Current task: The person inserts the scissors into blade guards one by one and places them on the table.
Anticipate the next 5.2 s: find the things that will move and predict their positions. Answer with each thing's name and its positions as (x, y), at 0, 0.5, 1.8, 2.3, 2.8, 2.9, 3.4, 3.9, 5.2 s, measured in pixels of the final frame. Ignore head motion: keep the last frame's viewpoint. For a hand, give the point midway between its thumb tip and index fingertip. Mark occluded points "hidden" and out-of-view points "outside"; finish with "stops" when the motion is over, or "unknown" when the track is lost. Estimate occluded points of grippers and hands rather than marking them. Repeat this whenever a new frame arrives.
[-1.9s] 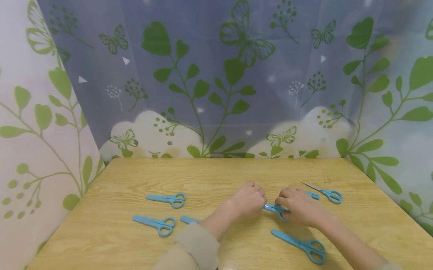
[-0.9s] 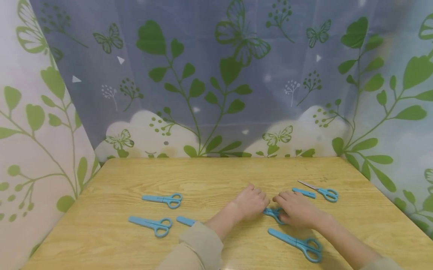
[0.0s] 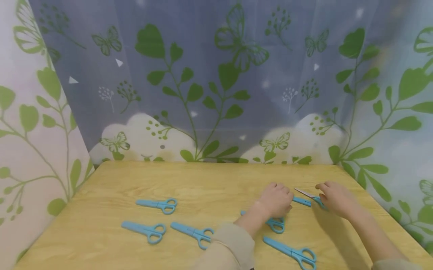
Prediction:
blue-handled scissors: (315, 199) (317, 198) (319, 204) (322, 206) (315, 201) (313, 199) (298, 192) (287, 188) (278, 190)
blue blade guard: (302, 201) (302, 201) (298, 208) (300, 205) (287, 195) (284, 190) (268, 180) (251, 177) (242, 182)
left hand: (286, 200) (294, 204) (285, 207) (285, 202) (275, 195) (272, 192) (259, 182) (244, 178) (236, 179)
right hand: (312, 190) (317, 196) (319, 205) (320, 205) (314, 202) (312, 199) (300, 193) (290, 189) (282, 188)

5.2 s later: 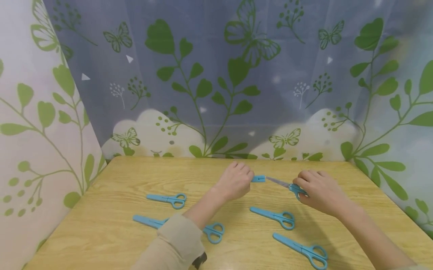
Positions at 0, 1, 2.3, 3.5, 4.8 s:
blue-handled scissors: (293, 188) (287, 189) (277, 191) stops
blue blade guard: (257, 179) (257, 181) (259, 186) stops
right hand: (293, 186) (287, 187) (279, 189) stops

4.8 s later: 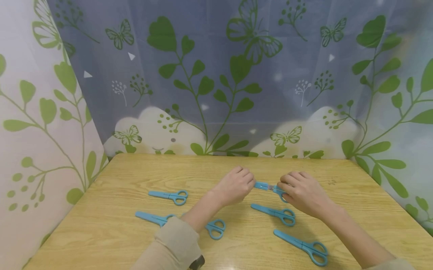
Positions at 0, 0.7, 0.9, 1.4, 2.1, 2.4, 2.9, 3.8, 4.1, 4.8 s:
blue-handled scissors: (276, 190) (275, 191) (276, 191) (272, 192) (271, 193) (272, 193) (275, 194) (297, 195) (298, 199) (298, 205)
blue blade guard: (260, 185) (260, 186) (261, 186) (263, 188) (265, 191) (266, 191) (271, 192) (289, 192) (290, 196) (289, 201)
left hand: (250, 179) (250, 180) (251, 180) (255, 183) (260, 184) (260, 185) (264, 186) (278, 189) (280, 195) (279, 203)
right hand: (278, 187) (277, 187) (277, 188) (273, 188) (273, 188) (273, 188) (277, 189) (296, 193) (300, 198) (299, 203)

